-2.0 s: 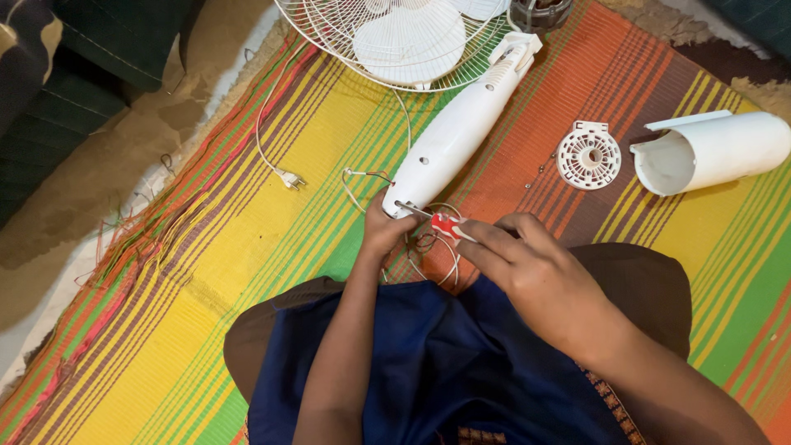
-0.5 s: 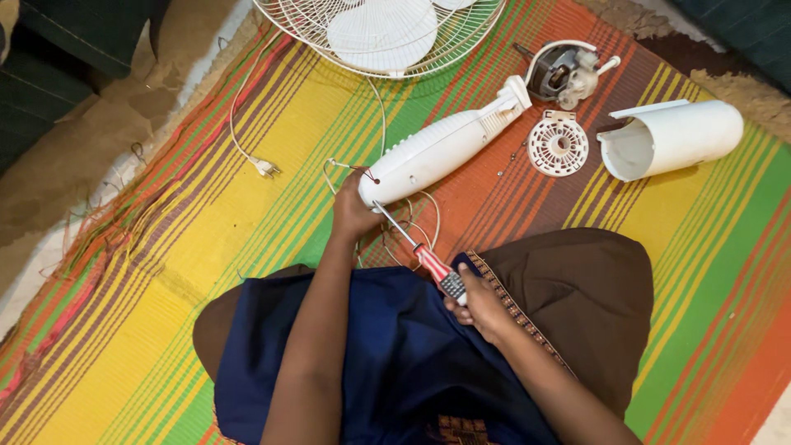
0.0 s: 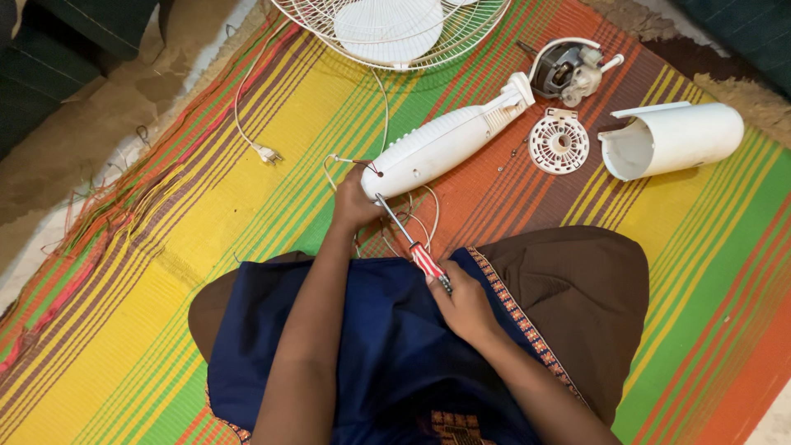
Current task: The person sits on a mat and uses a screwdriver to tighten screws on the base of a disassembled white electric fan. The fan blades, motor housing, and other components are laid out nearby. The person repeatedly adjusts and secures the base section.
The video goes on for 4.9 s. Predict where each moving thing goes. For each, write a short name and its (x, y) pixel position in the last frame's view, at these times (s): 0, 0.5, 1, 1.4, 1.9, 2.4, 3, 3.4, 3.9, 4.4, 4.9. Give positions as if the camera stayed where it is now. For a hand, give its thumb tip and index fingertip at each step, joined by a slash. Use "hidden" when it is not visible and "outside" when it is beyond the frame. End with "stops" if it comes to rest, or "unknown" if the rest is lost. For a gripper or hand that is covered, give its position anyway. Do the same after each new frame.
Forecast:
white fan stand column with attached motor: (447, 141) (449, 138) (447, 144) (452, 138) (457, 135) (444, 120) (438, 119) (439, 117) (437, 118) (434, 118) (443, 115)
screwdriver with stars-and-stripes handle: (419, 252) (429, 252) (480, 253) (498, 215) (491, 220) stops
left hand: (389, 206)/(372, 165) (391, 209)/(374, 171) (392, 212)/(375, 174) (392, 207)/(378, 166) (406, 209)/(389, 178) (416, 212)/(401, 189) (391, 204)/(381, 182) (393, 200)/(383, 185) (395, 200)/(385, 182) (390, 200)/(384, 179) (391, 208)/(386, 184)
right hand: (429, 276)/(436, 268) (457, 259)/(433, 278) (509, 269)/(497, 272) (515, 214)/(517, 203) (475, 122)/(475, 115) (443, 100)/(479, 97) (452, 158)/(454, 152) (401, 213)/(401, 203) (402, 223)/(398, 214) (413, 196)/(412, 188) (388, 197)/(376, 183)

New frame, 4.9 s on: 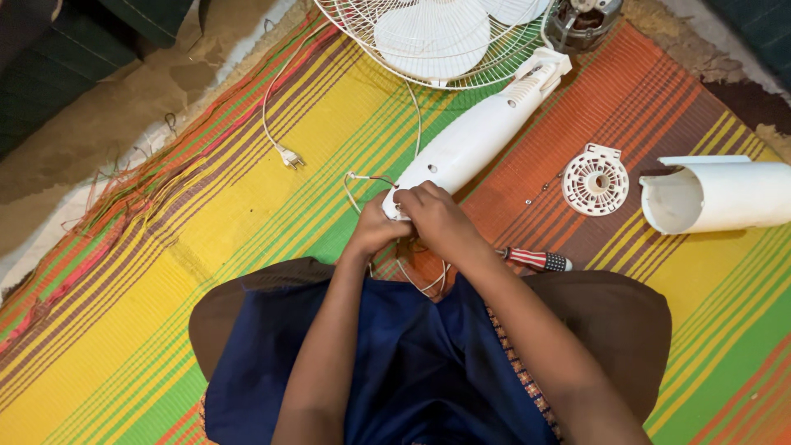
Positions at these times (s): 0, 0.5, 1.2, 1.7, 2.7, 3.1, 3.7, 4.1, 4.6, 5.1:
white fan stand column with attached motor: (476, 136) (472, 136) (476, 137) (473, 136) (494, 170) (492, 172) (490, 171) (492, 170) (505, 176) (490, 150)
left hand: (410, 226)/(408, 200) (407, 225)/(407, 199) (413, 227)/(407, 203) (411, 228)/(406, 201) (432, 228)/(427, 178) (432, 236)/(419, 179) (430, 235)/(420, 193) (434, 233)/(423, 194) (446, 243)/(439, 205) (431, 233)/(426, 212)
right hand: (410, 216)/(399, 201) (413, 213)/(404, 201) (399, 211)/(397, 206) (411, 200)/(403, 195) (488, 193)/(460, 192) (482, 244)/(479, 242) (480, 253)/(480, 249) (490, 236)/(493, 234) (513, 199)/(503, 192) (518, 178)/(519, 164)

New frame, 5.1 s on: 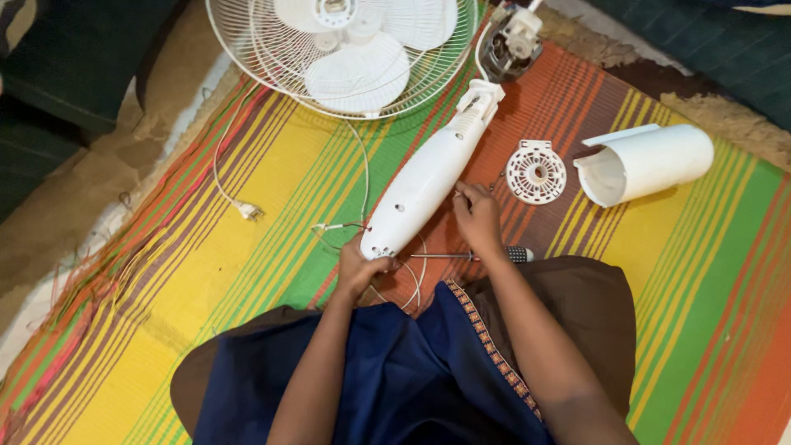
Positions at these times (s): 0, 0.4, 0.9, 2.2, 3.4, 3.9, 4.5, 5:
white fan stand column with attached motor: (429, 176) (418, 178) (413, 182) (420, 182) (418, 190) stops
screwdriver with stars-and-stripes handle: (471, 256) (471, 256) (471, 256) (471, 256) (469, 277) (479, 262) (410, 302) (395, 309)
left hand: (391, 263)/(383, 244) (388, 263)/(385, 246) (390, 270)/(380, 248) stops
right hand: (460, 196)/(458, 184) (448, 204)/(442, 188) (398, 261)/(393, 256) (380, 263)/(377, 261) (492, 286)/(492, 265) (501, 265)/(526, 229) (425, 303)/(439, 278) (404, 302)/(421, 283)

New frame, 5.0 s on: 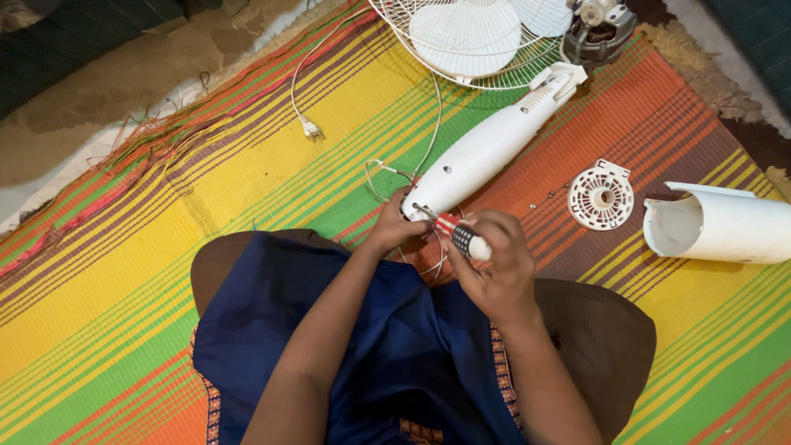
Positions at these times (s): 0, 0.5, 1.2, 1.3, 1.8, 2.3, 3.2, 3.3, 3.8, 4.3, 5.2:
white fan stand column with attached motor: (489, 146) (490, 145) (491, 149) (492, 149) (489, 148) (492, 149) (488, 146) (484, 145) (479, 133) stops
screwdriver with stars-and-stripes handle: (450, 226) (457, 224) (441, 224) (444, 228) (436, 226) (425, 224) (399, 212) (409, 202) (402, 197) (405, 180) (414, 186)
left hand: (429, 225)/(415, 189) (433, 225)/(414, 189) (437, 225)/(414, 190) (437, 226)/(414, 190) (439, 223)/(415, 193) (441, 228)/(413, 191) (428, 227)/(414, 182) (429, 225)/(417, 187) (420, 215)/(421, 181) (415, 203)/(417, 165) (415, 209)/(433, 174)
right hand: (445, 239)/(473, 223) (456, 228)/(499, 222) (465, 246)/(491, 238) (457, 251)/(493, 248) (448, 247)/(461, 216) (440, 261)/(457, 239) (412, 194)/(434, 203) (411, 190)/(435, 198) (411, 216)/(411, 178) (397, 190)/(432, 187) (411, 194)/(446, 199)

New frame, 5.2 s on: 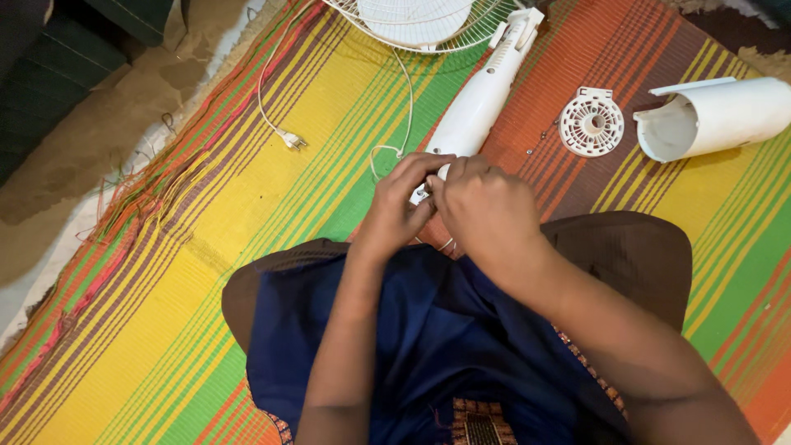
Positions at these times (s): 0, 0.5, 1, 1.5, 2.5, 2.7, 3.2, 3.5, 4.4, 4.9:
screwdriver with stars-and-stripes handle: (439, 177) (439, 181) (437, 178) (434, 179) (435, 176) (436, 174) (436, 173) (442, 177) (453, 190) (451, 186)
left hand: (436, 196)/(448, 159) (445, 205)/(442, 163) (431, 200)/(442, 164) (424, 202)/(428, 164) (439, 196)/(435, 156) (430, 198)/(440, 157) (426, 194)/(436, 153) (449, 201)/(450, 156) (463, 206)/(456, 163) (448, 201)/(448, 164)
right hand: (432, 184)/(467, 179) (460, 196)/(467, 170) (430, 182)/(469, 174) (432, 194)/(457, 177) (436, 189)/(455, 167) (433, 186)/(468, 181) (447, 186)/(456, 164) (435, 184)/(463, 175) (489, 207)/(488, 190) (483, 207)/(482, 190)

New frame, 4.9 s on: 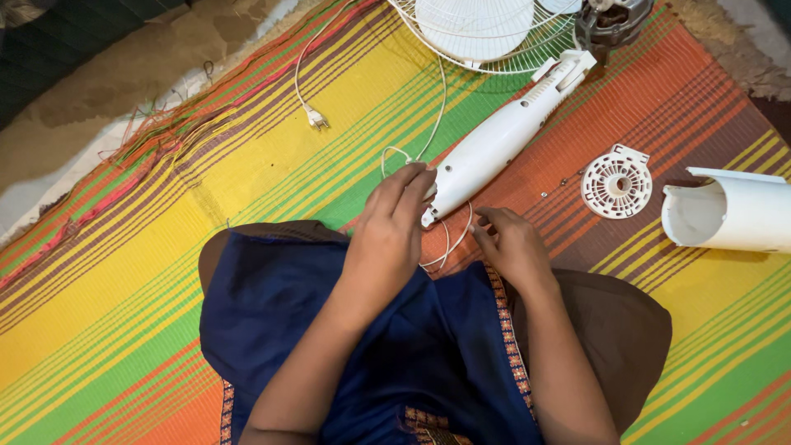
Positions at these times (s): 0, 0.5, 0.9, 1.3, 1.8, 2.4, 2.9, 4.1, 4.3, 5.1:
screwdriver with stars-and-stripes handle: (428, 194) (428, 206) (427, 208) (426, 204) (417, 203) (419, 201) (417, 199) (428, 203) (421, 199) (410, 195)
left hand: (423, 208)/(428, 172) (428, 216)/(437, 191) (457, 215)/(437, 196) (434, 216)/(432, 191) (436, 208)/(420, 184) (432, 215)/(418, 190) (434, 212)/(418, 208) (441, 214)/(419, 203) (429, 210)/(408, 198) (416, 208)/(397, 192)

